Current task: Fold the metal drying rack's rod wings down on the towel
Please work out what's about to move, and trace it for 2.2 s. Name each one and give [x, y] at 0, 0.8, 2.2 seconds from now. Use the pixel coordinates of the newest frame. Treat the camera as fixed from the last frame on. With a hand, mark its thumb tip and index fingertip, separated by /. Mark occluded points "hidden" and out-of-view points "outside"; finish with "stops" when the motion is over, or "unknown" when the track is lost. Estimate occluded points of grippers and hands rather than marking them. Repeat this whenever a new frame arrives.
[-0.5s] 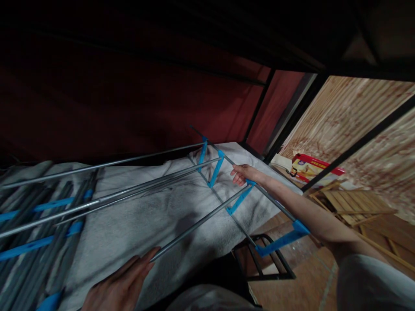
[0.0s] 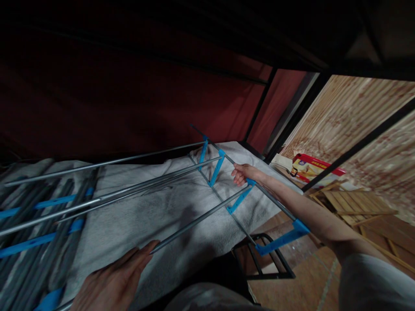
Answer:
rack side frame with blue connectors: [233, 190] [233, 189] [230, 179]
grey metal rod: [180, 232] [170, 231] [168, 194]
left hand: [142, 263]/[155, 243] [142, 251]/[157, 234] outside
right hand: [234, 164]/[232, 175] [233, 164]/[232, 175] [234, 161]/[236, 164]

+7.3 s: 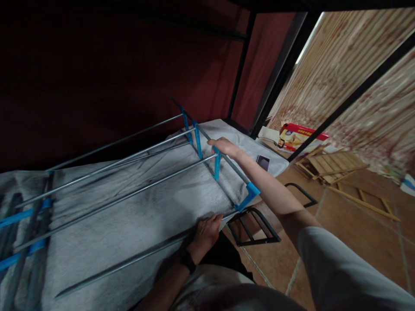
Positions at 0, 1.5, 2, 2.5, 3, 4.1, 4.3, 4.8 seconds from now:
grey metal rod: [159, 248] hidden [157, 243] [148, 255] [134, 265] [96, 307] [95, 306] [135, 280]
right hand: [208, 142]/[211, 153] [242, 200]/[241, 200] [238, 197]/[243, 205] [237, 198]/[242, 205] [237, 198]/[244, 206] [235, 202]/[242, 208] [235, 201]/[241, 208] [232, 203]/[238, 208]

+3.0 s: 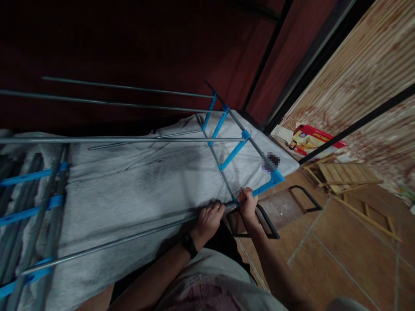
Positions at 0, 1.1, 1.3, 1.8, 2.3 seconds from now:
rack side frame with blue connectors: [229, 147] [227, 148] [227, 148] [223, 146] [209, 139]
grey metal rod: [139, 235] [104, 264] [104, 264] [139, 249] [140, 240]
left hand: [220, 213]/[224, 211] [222, 215]/[228, 211] [222, 216]/[227, 212] [216, 216]/[221, 208] [207, 209]/[212, 199]
right hand: [244, 191]/[249, 199] [241, 193]/[247, 201] [241, 193]/[246, 200] [237, 194]/[243, 200] [228, 183]/[231, 190]

